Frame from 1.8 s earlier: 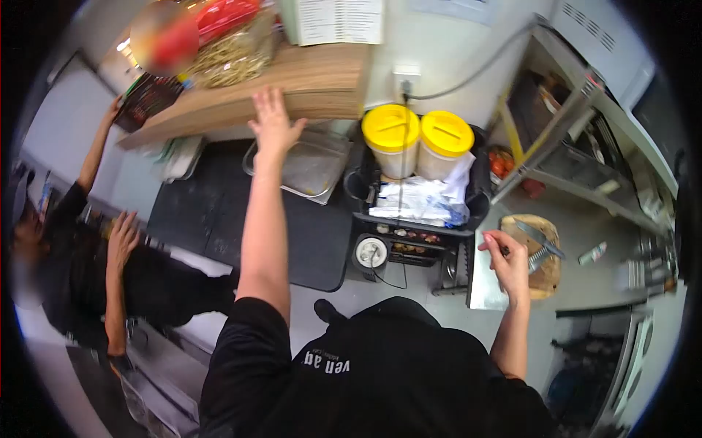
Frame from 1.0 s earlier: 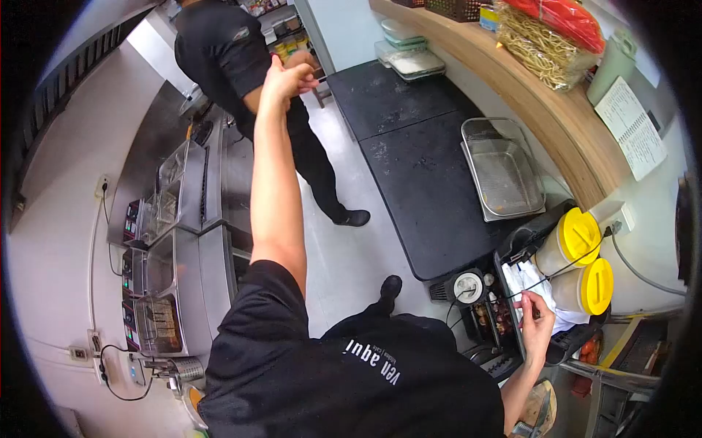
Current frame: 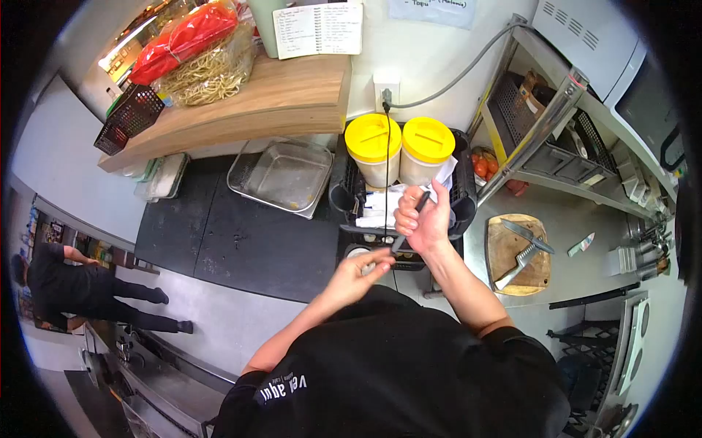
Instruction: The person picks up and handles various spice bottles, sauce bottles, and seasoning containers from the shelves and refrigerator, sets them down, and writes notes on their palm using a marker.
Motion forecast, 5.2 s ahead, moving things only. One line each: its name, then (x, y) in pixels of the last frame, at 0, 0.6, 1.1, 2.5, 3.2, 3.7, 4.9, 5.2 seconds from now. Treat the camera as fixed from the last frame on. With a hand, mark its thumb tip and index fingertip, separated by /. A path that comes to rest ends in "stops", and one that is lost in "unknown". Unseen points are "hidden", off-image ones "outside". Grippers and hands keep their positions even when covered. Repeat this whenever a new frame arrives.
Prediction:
black and grey marker pen: (410, 221) (455, 207) (391, 260) (191, 320) (302, 284) (354, 268) (332, 287) (279, 314)
left hand: (388, 267)/(389, 251) (343, 264)/(343, 253) (322, 286)/(319, 277) (169, 344)/(169, 341) (225, 318)/(224, 314) (270, 327)/(257, 316) (295, 338)/(269, 329) (251, 351)/(239, 343)
right hand: (439, 179)/(412, 198) (467, 183)/(448, 204) (384, 242)/(382, 261) (181, 325)/(193, 320) (283, 286)/(293, 281) (336, 271)/(342, 269) (322, 289)/(322, 284) (268, 323)/(270, 318)

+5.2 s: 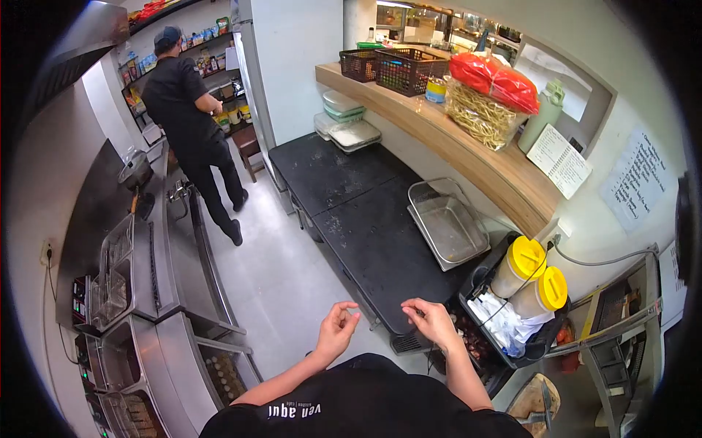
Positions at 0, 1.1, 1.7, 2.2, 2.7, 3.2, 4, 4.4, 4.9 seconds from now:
black and grey marker pen: (418, 313) (278, 191) (296, 154) (377, 218) (495, 289) (529, 271) (516, 255) stops
left hand: (357, 317)/(352, 302) (232, 215)/(226, 207) (231, 162)/(244, 171) (296, 128)/(319, 143) (437, 167)/(480, 205) (503, 209)/(533, 263) (507, 194)/(538, 243) stops
right hand: (404, 311)/(405, 309) (267, 189)/(275, 192) (298, 142)/(302, 153) (373, 209)/(381, 215) (488, 267)/(496, 266) (511, 247)/(514, 257) (509, 227)/(508, 241) (506, 231)/(504, 245) (502, 228)/(501, 242)

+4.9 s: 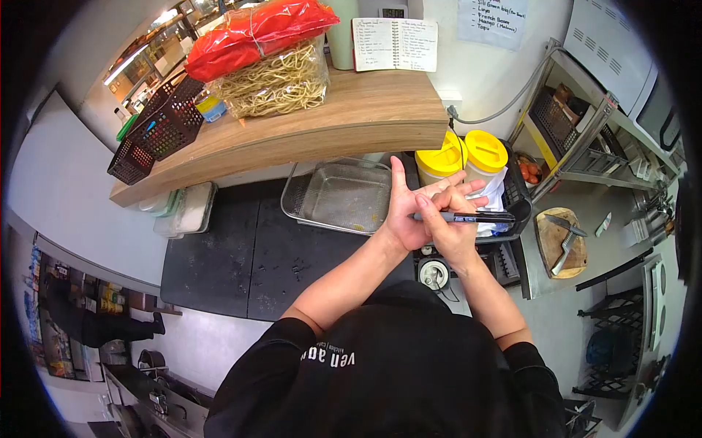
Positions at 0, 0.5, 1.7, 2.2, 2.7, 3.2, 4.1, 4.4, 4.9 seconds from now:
black and grey marker pen: (463, 217) (457, 215) hidden (464, 214) (469, 210) (468, 211) (490, 202) (514, 216) (597, 370)

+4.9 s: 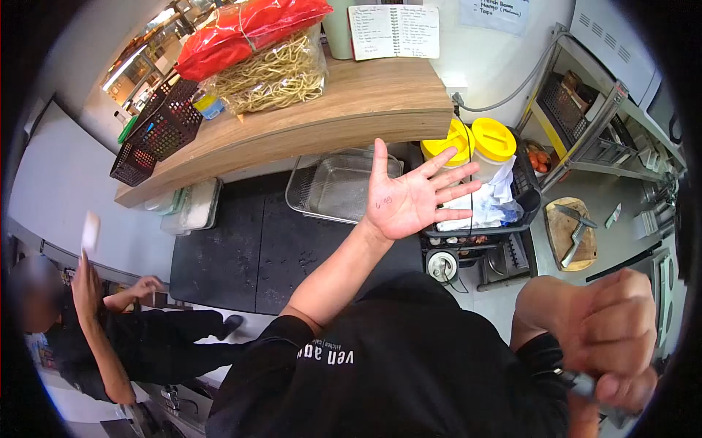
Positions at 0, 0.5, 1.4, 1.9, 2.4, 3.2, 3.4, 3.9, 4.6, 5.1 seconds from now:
black and grey marker pen: (598, 394) (532, 239) (467, 247) (431, 215) (465, 186) (437, 188) (433, 194) (235, 327) (114, 398) (80, 310)
left hand: (378, 139)/(461, 149) (347, 143)/(435, 150) unknown
right hand: outside/(597, 382) (480, 201)/(501, 216) (422, 206)/(436, 221) (395, 194)/(403, 183) (429, 173)/(431, 164) (403, 184)/(400, 178) (396, 191)/(384, 189) (230, 313)/(240, 331) (117, 391)/(114, 393) (81, 313)/(81, 316)

